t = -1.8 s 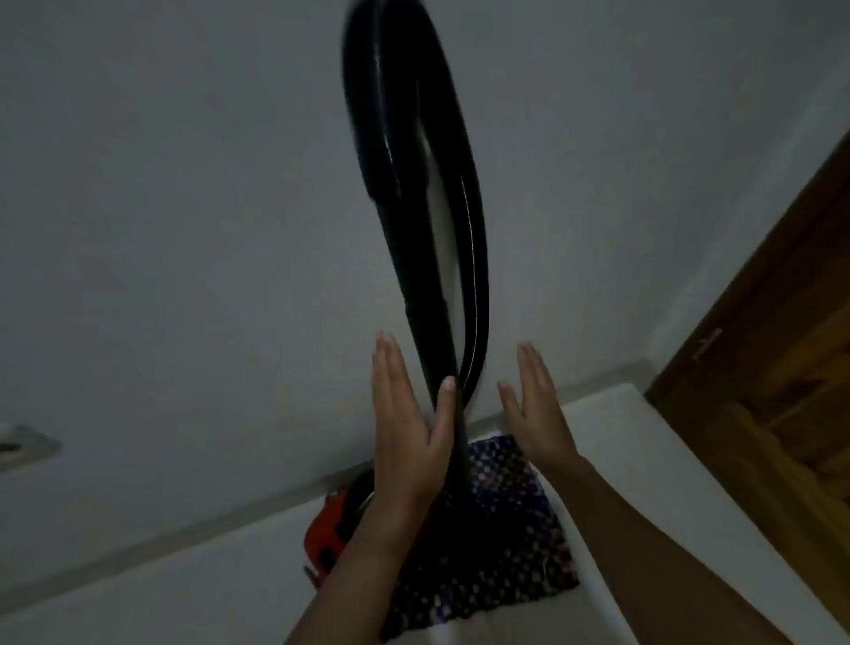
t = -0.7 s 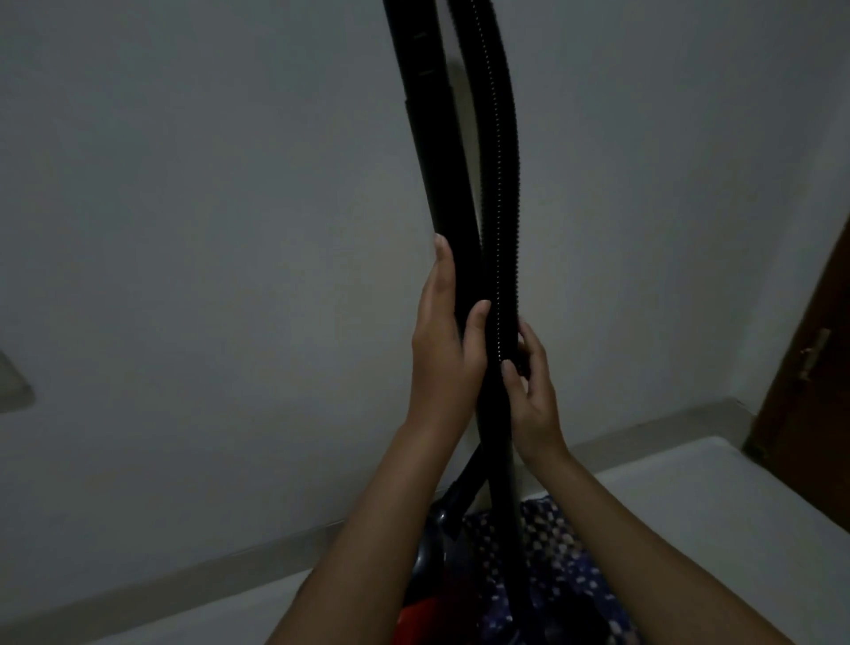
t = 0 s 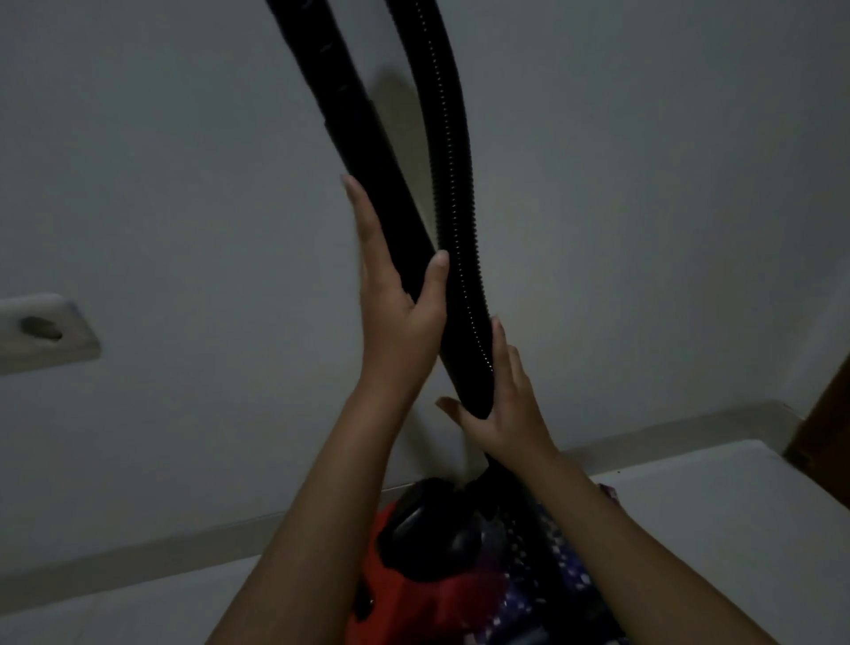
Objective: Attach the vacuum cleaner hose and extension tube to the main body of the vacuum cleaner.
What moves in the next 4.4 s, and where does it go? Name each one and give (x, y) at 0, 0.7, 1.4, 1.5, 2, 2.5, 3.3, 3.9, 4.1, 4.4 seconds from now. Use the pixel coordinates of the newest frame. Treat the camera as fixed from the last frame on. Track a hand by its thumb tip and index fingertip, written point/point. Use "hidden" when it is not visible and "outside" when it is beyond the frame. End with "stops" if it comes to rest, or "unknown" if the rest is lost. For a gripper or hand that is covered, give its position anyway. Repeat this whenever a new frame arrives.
black vacuum tube with hose and floor nozzle: (454, 332) (418, 423) (459, 435) (464, 433) (490, 265) hidden hidden outside outside outside
red and black vacuum cleaner body: (428, 565) (428, 565) (430, 576) (433, 578) (395, 618) (75, 476) outside outside outside outside
left hand: (436, 248)/(340, 176) (370, 396)/(278, 386) (450, 521)/(451, 476) (445, 522)/(453, 476) (425, 543)/(457, 482) (194, 388)/(337, 301) outside outside outside outside
right hand: (431, 399)/(492, 311) (446, 453)/(452, 370) (470, 452)/(465, 381) (475, 452)/(470, 380) (488, 361)/(499, 246) outside unknown

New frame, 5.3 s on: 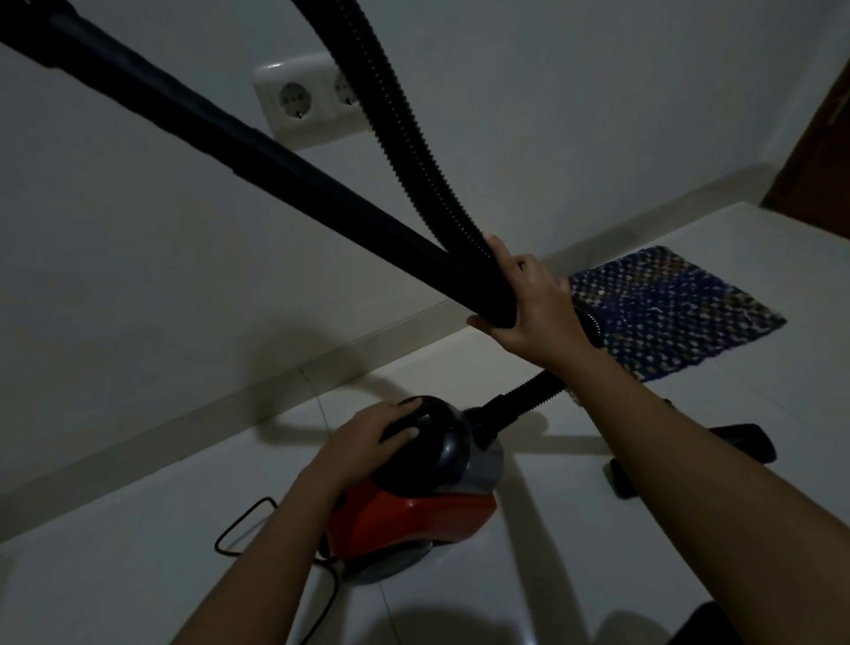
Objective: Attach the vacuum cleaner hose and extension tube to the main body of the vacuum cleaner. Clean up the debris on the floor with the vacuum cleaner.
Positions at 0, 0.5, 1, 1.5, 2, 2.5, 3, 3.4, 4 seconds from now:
black vacuum tube with hose and floor nozzle: (465, 283) (467, 285) (455, 300) (456, 299) (513, 298) (536, 326) (585, 324) (625, 417) (632, 573)
left hand: (411, 424)/(417, 395) (340, 461)/(323, 452) (339, 468)/(329, 446) (340, 430)/(334, 424) (515, 301)/(509, 254) (526, 321)/(554, 290) (566, 314)/(557, 314) (614, 438)/(591, 441) outside/(651, 586)
right hand: (465, 317)/(489, 232) (474, 320)/(502, 240) (464, 330)/(485, 255) (465, 334)/(489, 251) (503, 338)/(538, 249) (543, 362)/(580, 265) (581, 339)/(611, 301) (616, 397)/(675, 426) (647, 517)/(652, 507)

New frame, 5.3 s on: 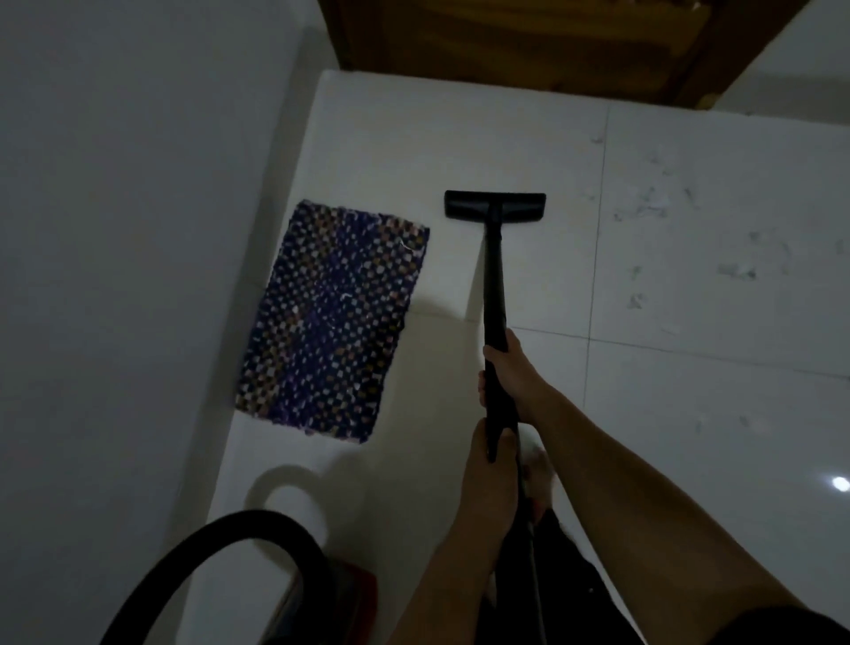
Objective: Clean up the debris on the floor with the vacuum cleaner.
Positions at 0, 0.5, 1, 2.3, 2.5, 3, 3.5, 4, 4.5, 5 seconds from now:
black vacuum tube with hose and floor nozzle: (498, 372) (516, 235) (511, 227) (464, 448) (484, 495) outside outside (649, 522) (650, 330) (683, 231)
left hand: (514, 428)/(523, 419) (529, 256)/(522, 261) (520, 237)/(517, 243) (467, 510)/(479, 503) (493, 582)/(502, 563) outside outside (690, 615)/(660, 563) (681, 376)/(656, 355) (712, 263)/(692, 246)
right hand: (485, 354)/(483, 333) (503, 221)/(511, 203) (499, 206)/(504, 190) (455, 412)/(474, 379) (469, 458)/(483, 422) (568, 642)/(574, 589) outside (622, 489)/(620, 459) (628, 321)/(627, 297) (662, 223)/(669, 204)

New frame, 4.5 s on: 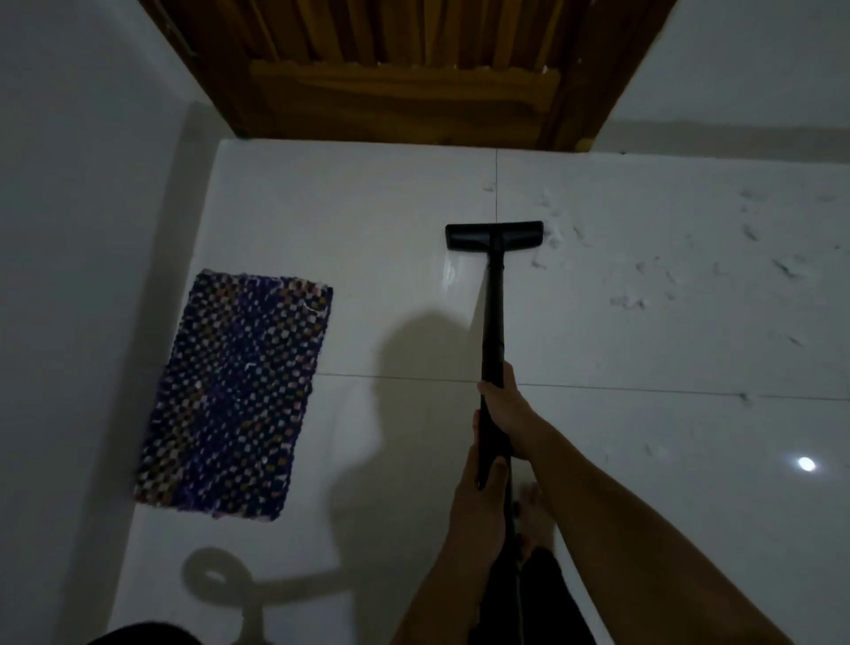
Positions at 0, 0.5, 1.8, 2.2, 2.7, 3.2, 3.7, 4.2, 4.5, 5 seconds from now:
black vacuum tube with hose and floor nozzle: (493, 402) (521, 297) (590, 296) (594, 293) (613, 325) (588, 386) (602, 466) (647, 576) outside outside
left hand: (505, 457)/(495, 430) (533, 335)/(523, 315) (616, 322)/(606, 305) (619, 315)/(611, 301) (644, 359)/(628, 335) (613, 436)/(608, 408) (634, 545)/(622, 504) outside/(679, 639) outside outside
right hand: (480, 390)/(482, 363) (507, 288)/(518, 265) (569, 286)/(578, 266) (576, 283)/(582, 265) (592, 316)/(600, 295) (568, 371)/(580, 345) (579, 441)/(587, 412) (616, 545)/(628, 495) (639, 615)/(652, 556) outside

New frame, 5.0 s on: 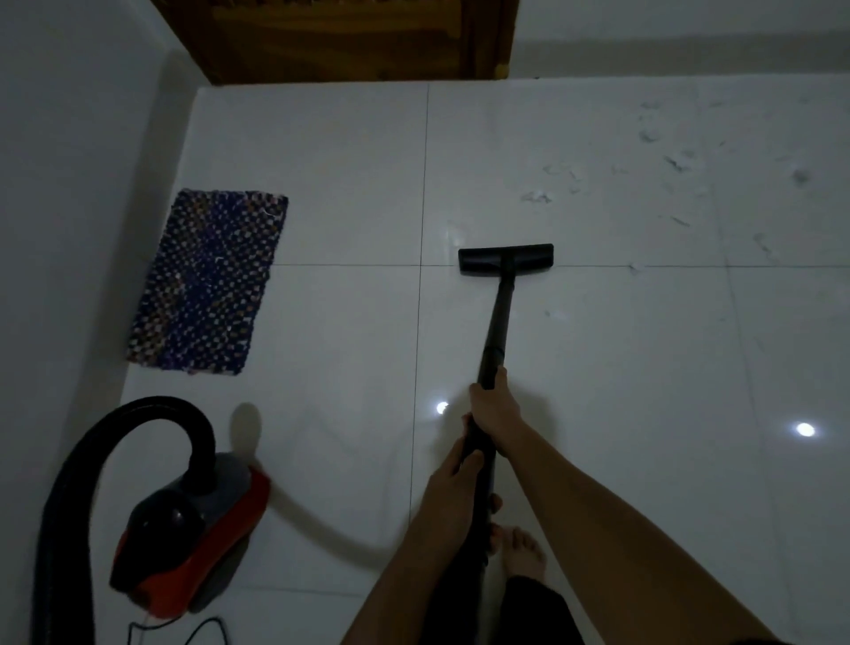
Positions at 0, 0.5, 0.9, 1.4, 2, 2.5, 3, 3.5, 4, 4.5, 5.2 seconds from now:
black vacuum tube with hose and floor nozzle: (486, 394) (498, 471) (499, 524) (543, 501) (612, 392) (565, 344) (556, 239) (586, 153) (647, 97) (679, 98) (688, 128)
left hand: (483, 449)/(491, 431) (490, 544)/(502, 521) (486, 616)/(501, 588) (540, 579)/(556, 558) (622, 435)/(622, 419) (581, 380)/(579, 371) (566, 256)/(566, 250) (598, 160)/(593, 158) (660, 98)/(654, 101) (695, 98)/(685, 101) (707, 127)/(701, 133)
right hand: (473, 386)/(498, 360) (483, 458)/(513, 428) (484, 509)/(515, 477) (526, 483)/(552, 457) (592, 381)/(610, 362) (545, 343)/(567, 320) (543, 244)/(561, 228) (571, 159)/(586, 150) (630, 102)/(645, 97) (662, 103)/(675, 98) (668, 135)/(683, 129)

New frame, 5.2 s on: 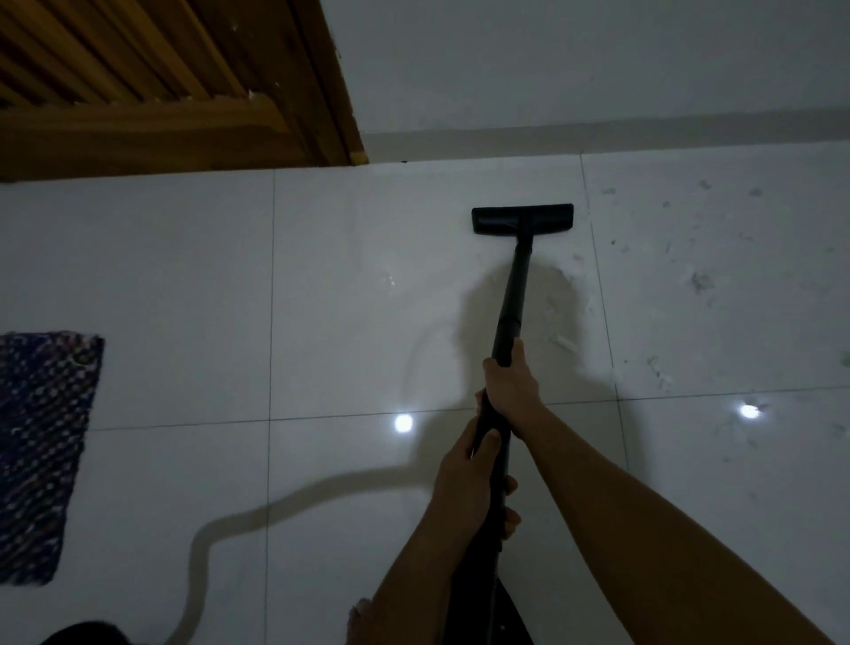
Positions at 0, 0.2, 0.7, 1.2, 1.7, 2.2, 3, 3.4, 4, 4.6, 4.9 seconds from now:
black vacuum tube with hose and floor nozzle: (501, 372) (494, 402) (492, 493) (546, 551) (549, 634) outside (611, 358) (639, 297) (699, 310) (695, 421) (706, 482)
left hand: (498, 429)/(504, 409) (492, 467)/(501, 442) (490, 591)/(502, 557) outside/(559, 633) outside outside (624, 409)/(620, 392) (657, 336)/(649, 319) (718, 354)/(714, 346) (722, 487)/(712, 463) (734, 573)/(722, 536)
right hand: (488, 360)/(516, 333) (482, 388)/(510, 359) (479, 470)/(509, 430) (524, 526)/(553, 477) (525, 592)/(556, 540) (492, 615)/(521, 562) (593, 345)/(617, 323) (619, 284)/(643, 263) (676, 298)/(699, 277) (669, 403)/(693, 375) (672, 460)/(702, 426)

